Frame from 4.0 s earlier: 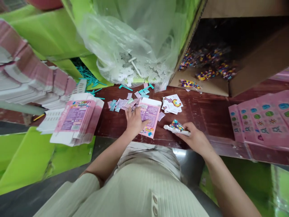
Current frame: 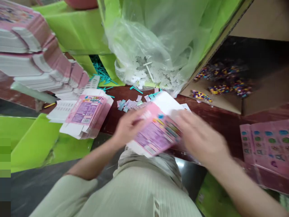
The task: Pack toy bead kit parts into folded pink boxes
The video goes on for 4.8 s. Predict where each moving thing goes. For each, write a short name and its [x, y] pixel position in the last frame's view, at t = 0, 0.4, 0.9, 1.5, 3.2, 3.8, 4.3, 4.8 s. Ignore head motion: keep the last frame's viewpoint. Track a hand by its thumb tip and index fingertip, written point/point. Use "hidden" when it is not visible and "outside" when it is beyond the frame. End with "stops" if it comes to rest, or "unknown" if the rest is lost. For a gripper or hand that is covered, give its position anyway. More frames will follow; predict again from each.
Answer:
pink bead kit box: [156, 128] [159, 139] [161, 142] [161, 147] [142, 137] [139, 134] [144, 129] [150, 133]
teal T-shaped tool: [161, 92] [161, 92] [161, 92] [161, 92] hidden [154, 94] [201, 109] [202, 110]
printed pattern card: [183, 111] [183, 111] [183, 111] [183, 111] [183, 111] [183, 111] [187, 110] [191, 110]
left hand: [143, 121]/[143, 109] [160, 130]/[160, 127] [153, 123]/[155, 122] [156, 120]/[154, 121] [120, 132]/[123, 126] [135, 132]/[143, 115] [141, 121]/[139, 111] [149, 122]/[146, 116]
right hand: [178, 126]/[172, 117] [169, 130]/[169, 120] [176, 133]/[173, 131] [170, 124]/[171, 125] unknown

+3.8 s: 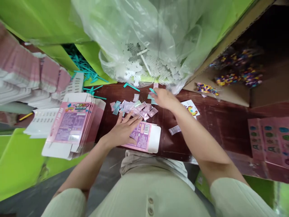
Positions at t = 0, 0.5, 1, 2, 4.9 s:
pink bead kit box: [139, 136] [148, 134] [156, 138] [170, 145] [176, 147]
teal T-shaped tool: [153, 92] [205, 104] [206, 104] [193, 114] hidden
printed pattern card: [191, 109] [192, 107] [195, 107] [179, 121] hidden
bag of colorful beads: [207, 89] [207, 89] [207, 89] [207, 89] [186, 124]
left hand: [135, 140]/[142, 119] [142, 131]/[138, 118] [152, 132]/[147, 121] [166, 142]/[159, 124] [175, 148]/[168, 128]
right hand: [152, 93]/[152, 93] [193, 107]/[195, 109] [197, 105]/[201, 106] [185, 115]/[190, 116] [189, 124]/[191, 121]

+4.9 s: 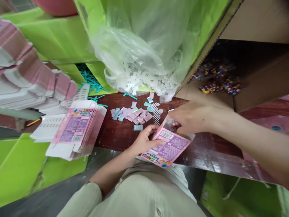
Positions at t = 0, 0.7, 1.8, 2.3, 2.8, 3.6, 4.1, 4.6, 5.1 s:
pink bead kit box: [167, 145] [174, 139] [173, 140] [168, 159] [167, 167] [177, 171] outside hidden hidden
pink bead kit box: [74, 128] [74, 128] [74, 128] [74, 128] [74, 128] hidden hidden [149, 136] [164, 141]
white plastic pegboard: [171, 122] [182, 115] hidden hidden hidden hidden hidden hidden hidden
left hand: [166, 145]/[161, 129] [164, 142]/[157, 126] [167, 143]/[160, 129] [160, 145]/[161, 141] [164, 146]/[160, 143] [155, 146]/[157, 144] unknown
right hand: [177, 124]/[177, 121] [193, 118]/[194, 107] [186, 141]/[185, 141] [182, 152]/[178, 146] [181, 152]/[180, 150] [205, 163]/[198, 156] outside [185, 138]/[180, 125] [176, 137]/[183, 122]

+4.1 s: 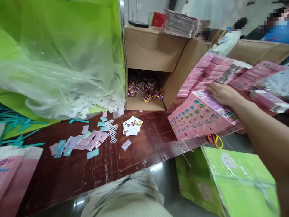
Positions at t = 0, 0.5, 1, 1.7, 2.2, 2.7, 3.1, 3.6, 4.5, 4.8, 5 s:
pink bead kit box: hidden [104, 159] [124, 156] [127, 171] [123, 177] [98, 178] [98, 174] [93, 187] [93, 186] [109, 176] [117, 170]
teal T-shaped tool: [78, 121] [78, 121] [78, 121] [78, 121] [78, 121] [69, 125] [108, 125] [109, 118] [124, 113] [144, 115] [141, 117]
small blue sachet: hidden hidden hidden [105, 121] [105, 121] [105, 121] [105, 121] [105, 121] [139, 123] [149, 123] [147, 125]
right hand: [205, 81]/[208, 83] [126, 147]/[120, 137] [126, 147]/[127, 132] [129, 148]/[129, 149] [122, 150]/[122, 152] [77, 124]/[78, 123] [106, 130]/[112, 123] [106, 125]/[111, 119] [124, 118]/[124, 116] [140, 120]/[144, 120] [137, 123]/[142, 123]

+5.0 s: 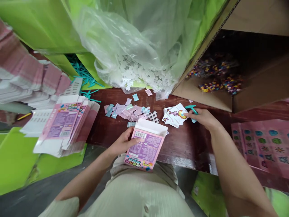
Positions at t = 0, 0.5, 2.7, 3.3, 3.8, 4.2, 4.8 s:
pink bead kit box: [145, 146] [154, 147] [148, 144] [148, 145] [162, 149] [159, 153] [156, 151]
white plastic pegboard: [152, 116] [152, 116] [192, 118] [203, 122] [193, 129] [183, 134] [164, 144]
bag of colorful beads: hidden hidden [201, 109] [200, 111] [198, 118] [186, 126] [164, 140]
left hand: [141, 138]/[140, 132] [152, 142]/[151, 133] [143, 136]/[140, 130] [143, 138]/[140, 133] [158, 145]/[154, 129] [157, 155]/[157, 134] [151, 151]/[148, 132]

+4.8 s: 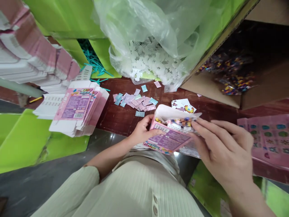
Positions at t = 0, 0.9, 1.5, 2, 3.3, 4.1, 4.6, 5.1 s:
pink bead kit box: [169, 134] [169, 134] [168, 141] [167, 149] [196, 160] hidden hidden hidden
pink bead kit box: [75, 107] [75, 107] [75, 107] [75, 107] [75, 107] [75, 107] [81, 105] [61, 96]
left hand: [163, 134]/[159, 119] [165, 137]/[162, 120] [162, 134]/[159, 123] [160, 129]/[163, 130] [191, 133]/[186, 126] outside [81, 105]/[60, 98] [48, 91]/[21, 75]
right hand: [193, 133]/[194, 117] [182, 129]/[187, 133] [183, 137]/[189, 122] [178, 142]/[173, 135] [225, 152]/[226, 142] unknown

